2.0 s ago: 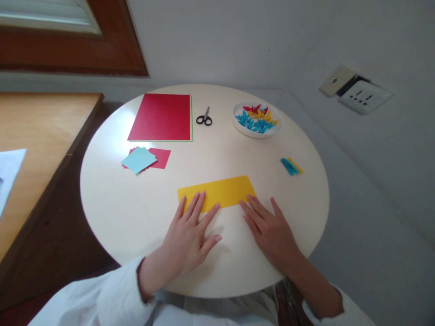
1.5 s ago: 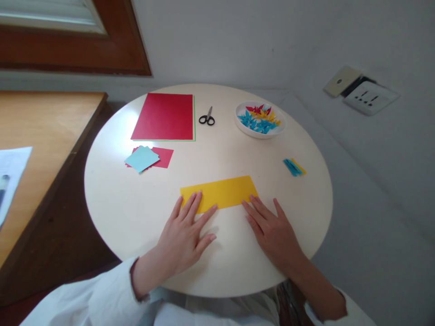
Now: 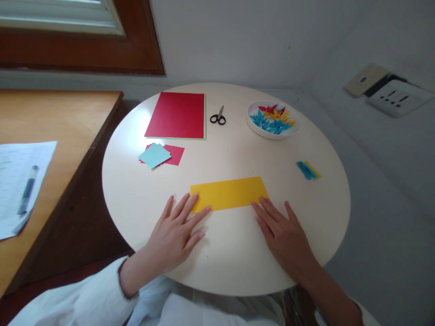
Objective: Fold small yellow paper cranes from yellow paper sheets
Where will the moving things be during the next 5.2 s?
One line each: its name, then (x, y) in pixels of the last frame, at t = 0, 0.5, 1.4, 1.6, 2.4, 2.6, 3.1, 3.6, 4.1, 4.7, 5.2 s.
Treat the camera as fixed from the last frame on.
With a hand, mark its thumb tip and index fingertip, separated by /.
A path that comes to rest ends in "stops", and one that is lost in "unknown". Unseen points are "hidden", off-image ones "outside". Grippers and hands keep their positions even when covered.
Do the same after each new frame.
left hand: (200, 229)/(212, 209) (200, 230)/(211, 210) (193, 233)/(203, 210) (190, 234)/(199, 210) (196, 239)/(203, 211) (200, 241)/(207, 211) unknown
right hand: (260, 218)/(251, 203) (260, 219)/(251, 203) (260, 218)/(251, 203) (259, 219)/(251, 203) (259, 219)/(251, 203) (259, 218)/(252, 203) (214, 236)/(212, 208) (214, 234)/(211, 210) (225, 230)/(218, 211) (270, 218)/(261, 202) (267, 218)/(266, 199)

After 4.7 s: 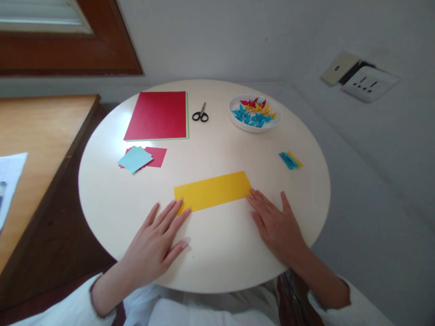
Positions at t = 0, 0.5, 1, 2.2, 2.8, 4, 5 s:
left hand: (186, 243)/(191, 211) (186, 242)/(191, 211) (186, 242)/(191, 211) (187, 242)/(192, 212) (186, 242)/(192, 212) (187, 241)/(193, 212) (194, 240)/(195, 217)
right hand: (254, 211)/(246, 197) (251, 212)/(251, 193) (201, 235)/(195, 209) (207, 228)/(198, 210) (255, 207)/(244, 195) (216, 224)/(205, 210) (235, 198)/(236, 197)

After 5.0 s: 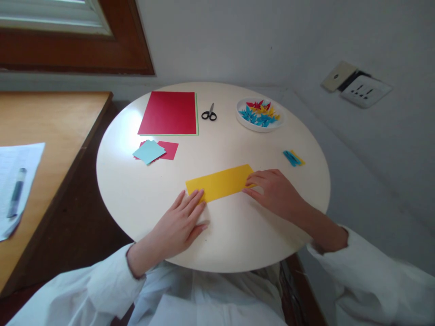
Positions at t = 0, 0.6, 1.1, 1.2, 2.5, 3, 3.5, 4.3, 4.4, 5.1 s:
yellow paper sheet: (222, 183) (218, 184) (219, 183) (219, 183) (221, 182) (222, 182) (240, 170) (234, 201) stops
left hand: (206, 225)/(206, 206) (205, 224)/(207, 205) (204, 224)/(207, 204) (204, 224)/(206, 205) (203, 223)/(206, 205) (203, 224)/(207, 205) (200, 222)/(207, 197) (205, 232)/(213, 203) stops
right hand: (244, 189)/(244, 189) (222, 196)/(231, 192) unknown

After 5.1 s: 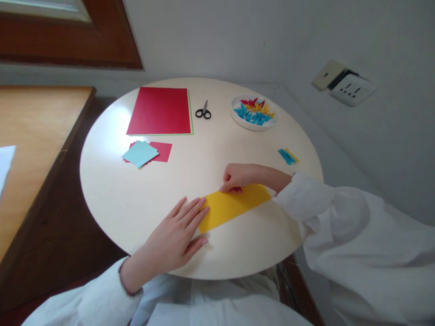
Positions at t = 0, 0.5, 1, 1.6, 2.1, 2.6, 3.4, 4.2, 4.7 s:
right hand: (224, 191)/(234, 194) (228, 189)/(237, 191) (234, 188)/(243, 189) (242, 186)/(252, 186) (248, 183)/(257, 183) (259, 179)/(268, 179) (209, 196)/(220, 198) (243, 184)/(255, 184) (265, 165)/(274, 170)

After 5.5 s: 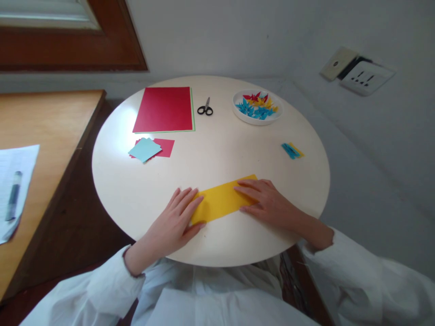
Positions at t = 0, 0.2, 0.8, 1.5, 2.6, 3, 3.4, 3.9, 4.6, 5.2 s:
yellow paper sheet: (226, 199) (226, 200) (226, 200) (223, 201) (224, 199) (225, 206) (226, 207) (227, 207) (225, 209) (226, 210)
left hand: (203, 223)/(205, 197) (203, 223)/(205, 199) (203, 223)/(204, 198) (202, 222)/(203, 198) (198, 211)/(199, 190) (199, 207)/(200, 191) (199, 202)/(206, 185) (201, 194)/(206, 187) (204, 186)/(206, 172) (203, 186)/(206, 174)
right hand: (241, 206)/(232, 190) (241, 206)/(232, 190) (224, 214)/(216, 205) (222, 212)/(213, 200) (222, 174)/(222, 183) (235, 175)/(234, 180) (228, 175)/(227, 178) (222, 162)/(225, 165) (221, 161)/(226, 168) (222, 162)/(227, 170)

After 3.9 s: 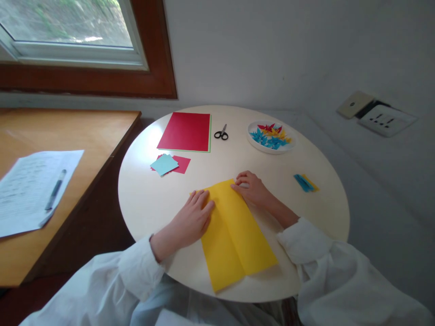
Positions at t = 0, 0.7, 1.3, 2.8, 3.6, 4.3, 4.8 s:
yellow paper sheet: (232, 231) (230, 233) (231, 235) (230, 231) (229, 228) (228, 224) (227, 221)
left hand: (208, 213)/(214, 207) (212, 205)/(216, 192) (211, 205)/(216, 194) (213, 207)/(214, 191) (217, 214)/(215, 193) (217, 212)/(214, 194) (216, 216)/(215, 197)
right hand: (232, 184)/(235, 188) (231, 183)/(235, 191) (232, 184)/(236, 193) (236, 192)/(238, 198) (237, 191)/(240, 199) (240, 193)/(240, 197) (237, 186)/(238, 180)

